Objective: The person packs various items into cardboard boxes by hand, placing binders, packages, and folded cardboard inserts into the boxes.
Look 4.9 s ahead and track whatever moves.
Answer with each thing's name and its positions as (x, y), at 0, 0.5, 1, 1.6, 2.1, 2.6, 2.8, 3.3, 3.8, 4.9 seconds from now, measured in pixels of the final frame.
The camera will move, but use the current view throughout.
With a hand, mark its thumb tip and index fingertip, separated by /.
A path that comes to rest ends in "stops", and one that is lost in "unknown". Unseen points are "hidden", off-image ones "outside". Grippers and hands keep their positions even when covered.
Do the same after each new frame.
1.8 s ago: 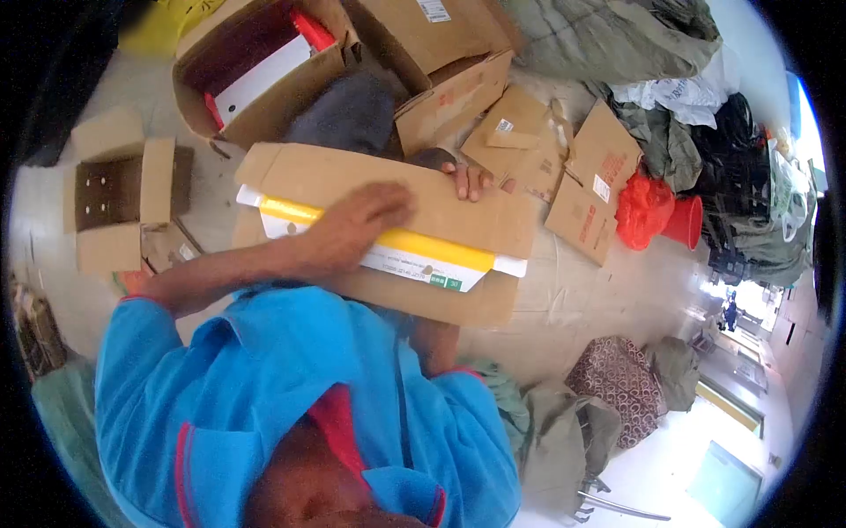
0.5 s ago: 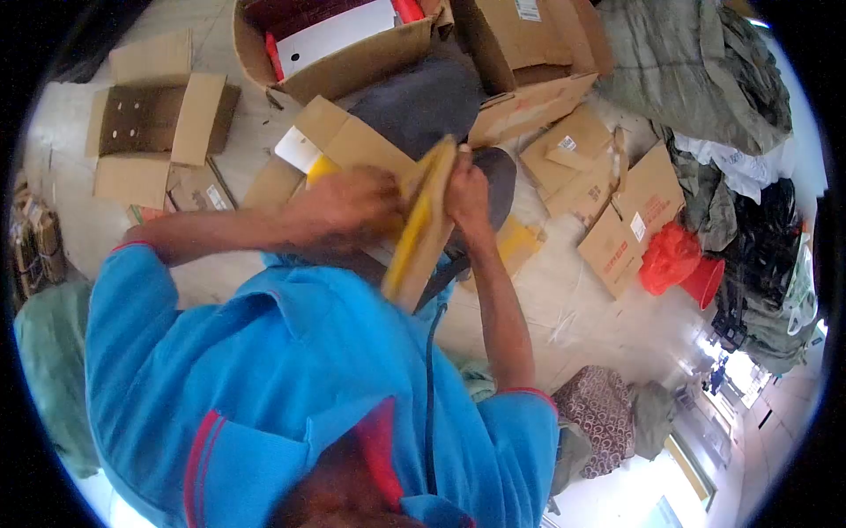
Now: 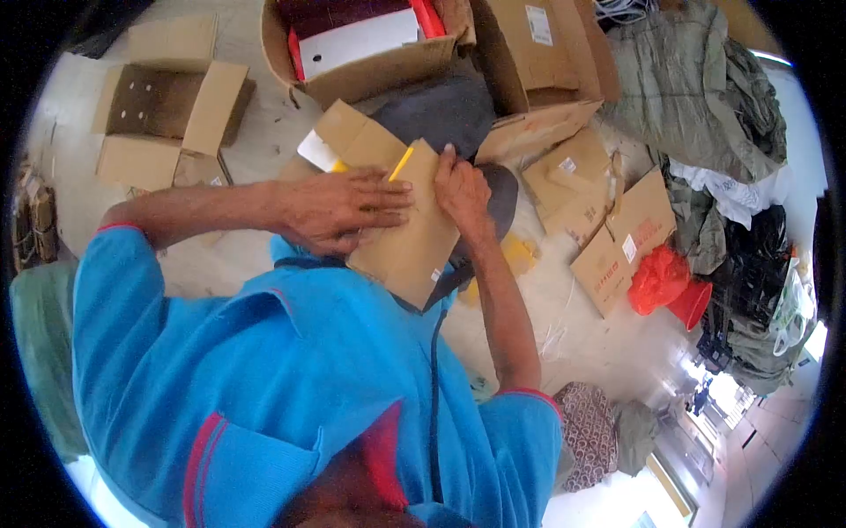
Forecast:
folded brown cardboard bundle with yellow-white insert: (390, 211) (389, 209) (433, 197) (403, 100) outside outside (369, 2) (352, 11) (354, 14) (357, 18)
left hand: (359, 241)/(408, 212) (307, 237)/(394, 220) (327, 197)/(419, 158) (316, 72)/(364, 55) (321, 15)/(318, 9) (334, 75)/(341, 67) (346, 86)/(354, 77) (355, 57)/(358, 38) (349, 88)/(352, 76) (385, 19)/outside
right hand: (448, 150)/(450, 173) (442, 151)/(451, 168) (504, 155)/(495, 156) (465, 125)/(491, 103) outside outside outside outside outside (399, 3)/outside

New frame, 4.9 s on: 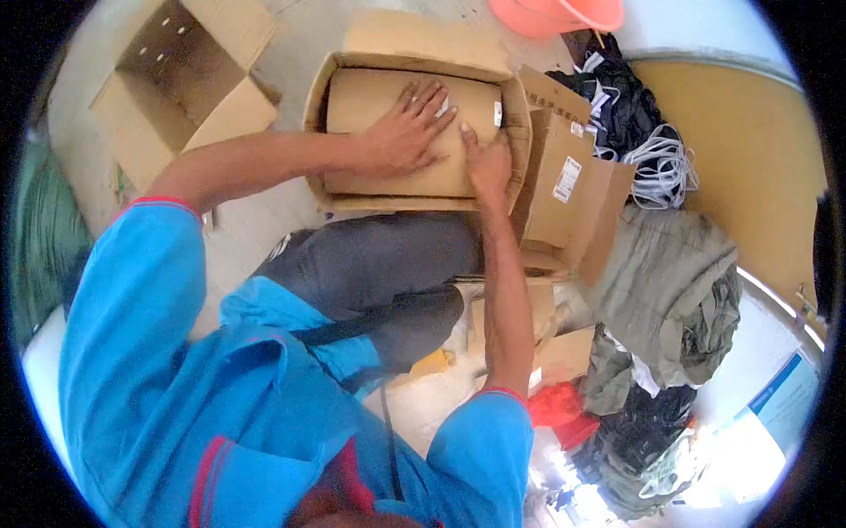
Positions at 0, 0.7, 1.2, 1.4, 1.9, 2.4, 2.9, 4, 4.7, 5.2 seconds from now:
folded brown cardboard bundle with yellow-white insert: (412, 136) (429, 125) (430, 118) (441, 128) (419, 126) stops
small flat cardboard with yellow tape: (407, 390) (407, 390) (407, 390) (407, 390) (433, 392) (418, 363) (429, 369) stops
small flattened box with black logo: hidden hidden hidden hidden (508, 345) (508, 345) (508, 345) (494, 338) (498, 375) (497, 382)
flattened plain brown box with white labels: (535, 314) (535, 314) (535, 314) (535, 314) (535, 314) (535, 314) (535, 314) (535, 314) (511, 319) (538, 324)
left hand: (437, 150)/(449, 109) (441, 151)/(453, 113) (448, 152)/(466, 116) (441, 155)/(462, 124) (417, 129)/(445, 112) (403, 88)/(423, 67) (378, 99)/(405, 84) (388, 115)/(414, 99) (412, 123)/(431, 105) (422, 131)/(437, 107)
right hand: (462, 133)/(493, 132) (459, 149)/(469, 151) (445, 151)/(453, 147) (446, 142)/(456, 139) (442, 361)/(437, 355) (396, 369)/(387, 365) (478, 381)/(469, 376) (501, 342)/(508, 348) (504, 397)/(499, 389) (502, 430)/(498, 424)

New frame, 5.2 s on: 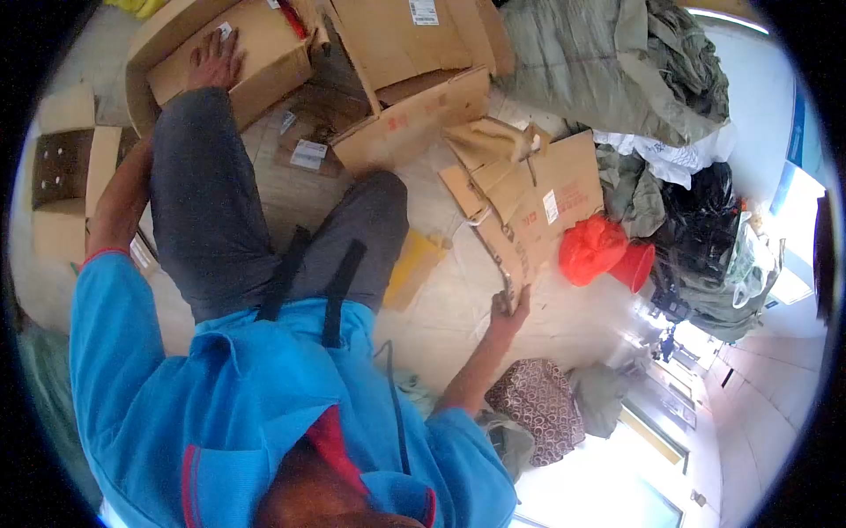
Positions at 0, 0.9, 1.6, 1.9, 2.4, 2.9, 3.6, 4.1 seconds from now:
small flattened box with black logo: (492, 238) (554, 316) (411, 254) stops
flattened plain brown box with white labels: (492, 148) (529, 126) stops
dark taped cardboard scrap with labels: (315, 132) (315, 132) (315, 132) (321, 119) (315, 120) (336, 22) (147, 51) (166, 74)
left hand: (235, 55)/(234, 30) (239, 54)/(237, 31) (238, 56)/(238, 31) (239, 55)/(234, 30) (237, 58)/(231, 31) (238, 57)/(231, 31) (228, 66)/(231, 57) (238, 63)/(241, 55)
right hand: (528, 287)/(520, 283) (588, 375)/(577, 372) (360, 221)/(366, 218) (313, 143)/(329, 137) (306, 135)/(319, 126) (358, 67)/(381, 57) (170, 50)/(156, 35) (181, 94)/(183, 83)

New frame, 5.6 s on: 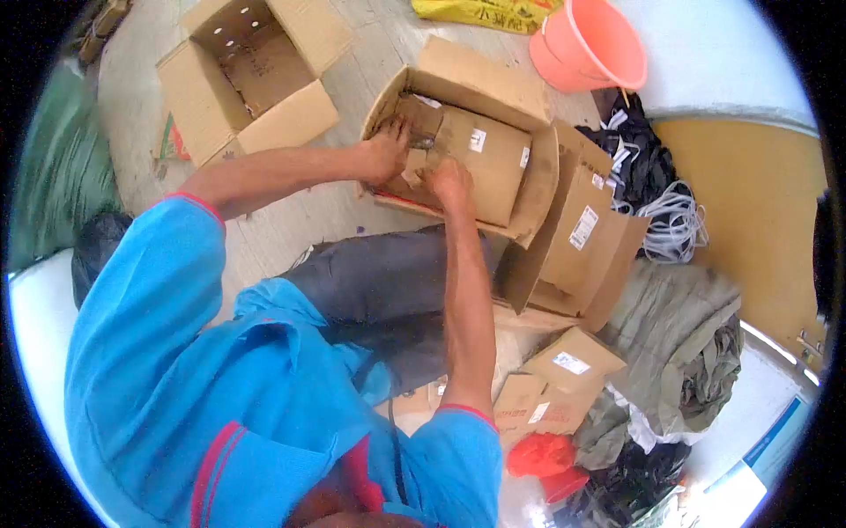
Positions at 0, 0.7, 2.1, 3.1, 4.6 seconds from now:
flattened brown box with large black characters: hidden (237, 178) (359, 122) (457, 130) (454, 147)
left hand: (387, 167)/(403, 142) (227, 195)/(196, 203) (233, 94)/(263, 74) (394, 69)/(398, 58) (409, 73)/(413, 60)
right hand: (425, 175)/(436, 169) (428, 172)/(450, 179) (425, 165)/(440, 155) (426, 198)/(432, 189) (440, 163)/(483, 145)

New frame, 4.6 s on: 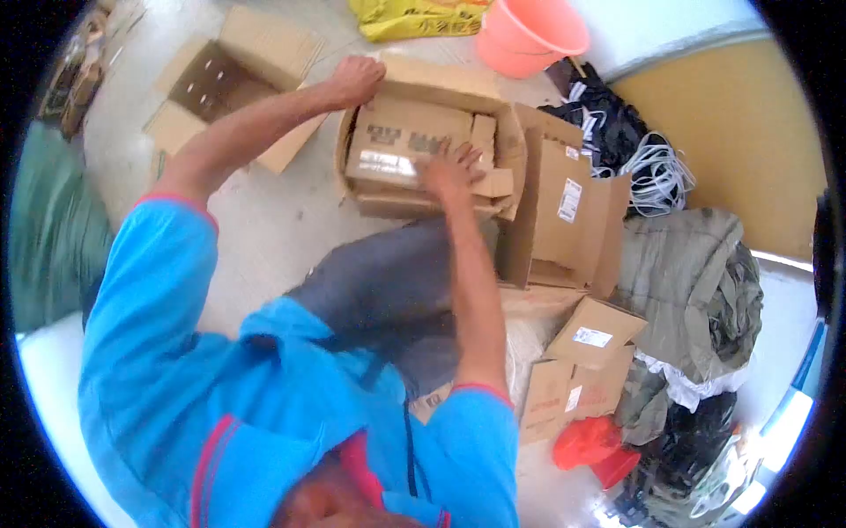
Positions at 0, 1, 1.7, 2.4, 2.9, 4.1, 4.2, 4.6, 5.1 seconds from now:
flattened orange and green printed carton: hidden (167, 189) (133, 207) (428, 137) (432, 150) (430, 155) (430, 156) (431, 154) (430, 169)
left hand: (368, 90)/(369, 79) (188, 204)/(193, 204) (138, 237)/(134, 227) (352, 141)/(365, 138) (358, 165)/(371, 157) (384, 199)/(399, 172) (385, 200)/(398, 174) (385, 199)/(391, 182) (386, 203)/(389, 188)
right hand: (413, 164)/(449, 139) (420, 172)/(451, 145) (419, 169)/(453, 143) (442, 176)/(469, 159) (535, 187)/(527, 181) (436, 166)/(467, 143) (438, 169)/(468, 145) (436, 195)/(459, 192) (429, 207)/(451, 198)

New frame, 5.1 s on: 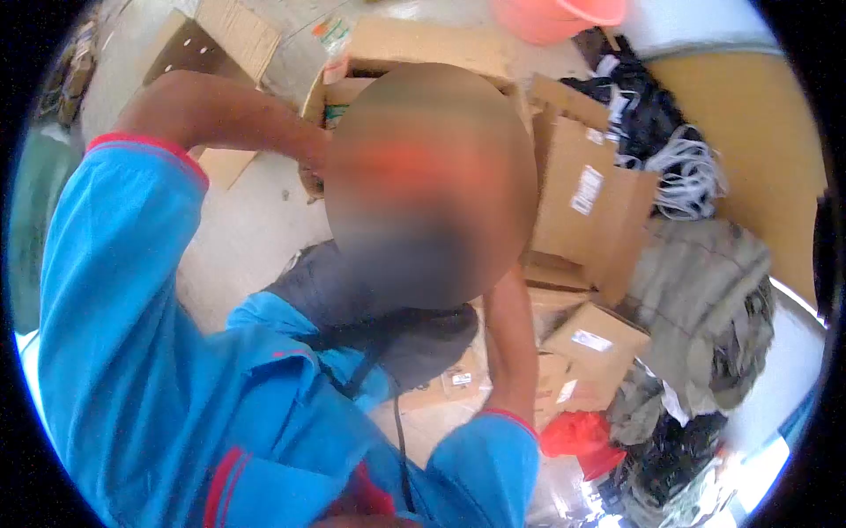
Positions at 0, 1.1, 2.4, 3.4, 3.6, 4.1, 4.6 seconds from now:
flattened orange and green printed carton: (416, 152) (431, 141) (417, 130) stops
empty open cardboard box with vent holes: (205, 59) (205, 59) (205, 59) (205, 59) (208, 90) (225, 177) (247, 166)
left hand: (362, 193)/(368, 174) (390, 198)/(407, 185) (350, 200)/(373, 176) (215, 193)/(188, 160) (213, 180)/(206, 148) (213, 244)/(220, 228) (223, 146)/(216, 140)
right hand: (409, 200)/(440, 185) (416, 195)/(432, 186) (418, 408)/(418, 400) (441, 380)/(431, 375) (443, 378)/(433, 372) (454, 378)/(444, 371) (454, 379)/(445, 372)

